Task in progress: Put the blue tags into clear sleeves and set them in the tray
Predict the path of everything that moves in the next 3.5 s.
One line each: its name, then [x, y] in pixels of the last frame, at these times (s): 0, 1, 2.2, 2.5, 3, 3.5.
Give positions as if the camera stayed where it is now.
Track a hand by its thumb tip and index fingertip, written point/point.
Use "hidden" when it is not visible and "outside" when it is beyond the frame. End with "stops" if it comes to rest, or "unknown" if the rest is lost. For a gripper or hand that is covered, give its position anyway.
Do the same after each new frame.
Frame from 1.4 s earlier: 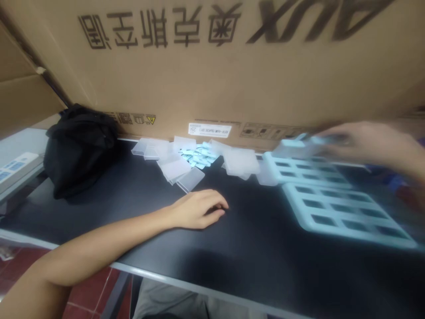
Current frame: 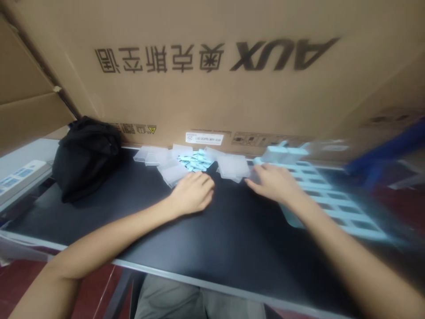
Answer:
clear plastic sleeve: [256, 175] [271, 181] [239, 195] [233, 199] [225, 207] [225, 205]
blue slotted cap: hidden [203, 162] [214, 190] [221, 189] [232, 205] [230, 200]
blue stick tag: hidden hidden hidden hidden [195, 152] [230, 153]
left hand: [211, 191]/[209, 187] [206, 168]/[206, 160] [220, 195]/[209, 191] [221, 202]/[215, 190] [225, 216]/[222, 201] [225, 210]/[221, 195]
right hand: [248, 178]/[256, 173] [267, 181]/[269, 182] [233, 195]/[235, 199] [235, 152]/[226, 163] [203, 158]/[196, 156] [222, 161]/[222, 160]

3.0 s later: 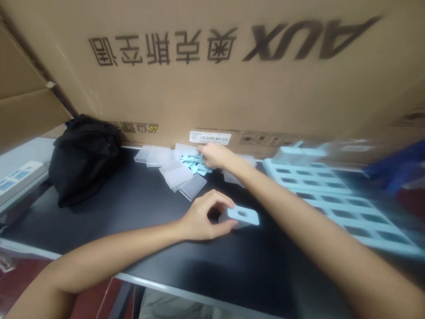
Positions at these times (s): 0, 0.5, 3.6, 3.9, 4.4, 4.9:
clear plastic sleeve: [236, 220] [237, 217] [347, 157] [346, 157] [342, 155] [351, 155]
blue slotted cap: [243, 214] [241, 210] [357, 149] [355, 150] [358, 150] [363, 149]
blue stick tag: [200, 152] [242, 158] hidden hidden hidden hidden
left hand: [235, 226]/[232, 210] [234, 220]/[230, 202] [230, 215]/[230, 211] [230, 215]/[230, 212] [229, 215]/[230, 215] [226, 217]/[230, 217]
right hand: [208, 159]/[201, 156] [232, 166]/[232, 164] [343, 147]/[339, 151] [340, 152]/[336, 155] [335, 154]/[332, 154] [296, 149]/[291, 142]

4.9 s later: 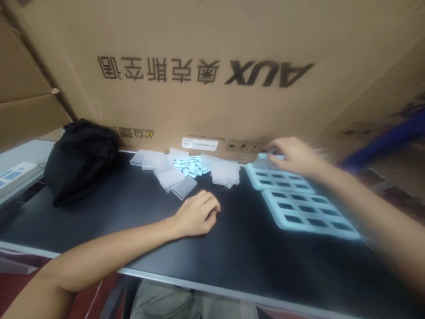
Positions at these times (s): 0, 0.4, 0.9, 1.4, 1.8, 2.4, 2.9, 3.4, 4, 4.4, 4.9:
clear plastic sleeve: [227, 169] [222, 170] [230, 162] [244, 179] [246, 183] [240, 197] [233, 203] [231, 203] [230, 204] [231, 216] [222, 212]
blue slotted cap: hidden hidden hidden hidden [194, 165] [218, 183] [212, 198] [213, 195] [215, 202] [216, 211] [222, 214]
clear plastic sleeve: hidden [220, 179] [217, 180] [210, 189] stops
left hand: [213, 212]/[217, 213] [216, 216]/[218, 215] [211, 204]/[213, 201] [191, 174]/[193, 171] [190, 169]/[191, 169] [210, 186]/[208, 185] [216, 196]/[215, 191] [220, 196]/[214, 187] [221, 206]/[223, 185] [226, 220]/[226, 203] [230, 224]/[230, 207]
right hand: [270, 155]/[267, 150] [223, 179]/[218, 163] [226, 169]/[225, 156] [237, 186]/[242, 171] [238, 190]/[240, 173] [231, 204]/[228, 187] [225, 208]/[218, 192] [222, 208]/[219, 190] [221, 206]/[219, 194] [197, 164]/[193, 165] [191, 165]/[185, 163]

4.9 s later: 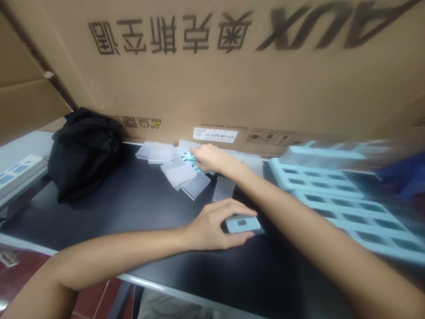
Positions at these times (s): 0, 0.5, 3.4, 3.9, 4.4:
clear plastic sleeve: [247, 228] [236, 219] hidden hidden [347, 169]
blue slotted cap: [242, 224] [242, 215] hidden hidden hidden
blue stick tag: [194, 159] [262, 174] hidden hidden hidden
left hand: [253, 237]/[254, 217] [245, 225]/[240, 203] [242, 222]/[242, 223] stops
right hand: [202, 158]/[195, 156] [252, 178]/[254, 174] unknown

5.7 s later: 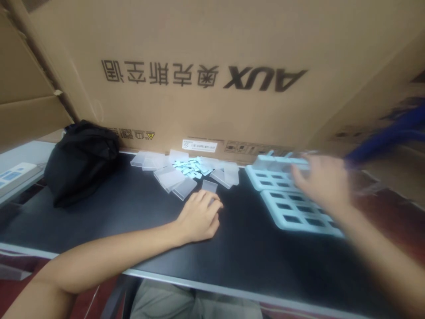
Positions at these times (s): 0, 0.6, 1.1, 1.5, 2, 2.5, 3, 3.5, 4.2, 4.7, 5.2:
clear plastic sleeve: [209, 187] [209, 187] [210, 190] [211, 192] [211, 195] [213, 205] [218, 202] [212, 202] [214, 216] [214, 217] [211, 212]
blue slotted cap: hidden hidden hidden hidden [197, 162] [228, 175] [237, 188] [220, 198] [219, 214] [220, 219] [217, 213]
left hand: [216, 215]/[221, 209] [218, 215]/[218, 206] [218, 216]/[215, 207] [217, 215]/[214, 207] [214, 214]/[216, 200] [216, 215]/[213, 203] [223, 212]/[216, 198] [225, 221]/[211, 193] [222, 228]/[223, 204] [223, 232]/[226, 209] [222, 223]/[225, 207]
right hand: [292, 166]/[300, 157] [198, 176]/[197, 171] [202, 174]/[195, 170] [201, 176]/[195, 172] [205, 172]/[199, 167] [232, 178]/[231, 173] [242, 192]/[239, 192] [221, 201]/[226, 212] [222, 180]/[221, 189] [194, 169]/[186, 169] [188, 164]/[182, 164]

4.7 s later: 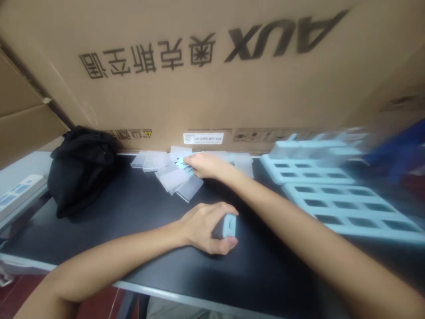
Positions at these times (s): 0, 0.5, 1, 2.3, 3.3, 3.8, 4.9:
clear plastic sleeve: [220, 228] [216, 223] [212, 213] [222, 205] [314, 163] [311, 164] [307, 162]
blue slotted cap: [230, 226] [225, 219] [220, 210] [225, 199] [325, 156] [323, 153] [316, 152]
blue stick tag: hidden [183, 161] [231, 165] [227, 190] [341, 153] [334, 147] hidden
left hand: [234, 243]/[237, 214] [232, 232]/[235, 212] [228, 222]/[226, 202] [227, 212]/[223, 185] [226, 216]/[229, 210] [225, 217]/[229, 211] [225, 217]/[230, 217]
right hand: [197, 167]/[189, 167] [191, 162]/[184, 162] [230, 155]/[235, 155] [227, 206]/[230, 198] [329, 163]/[328, 156] [324, 156]/[324, 151] [315, 162]/[316, 149]

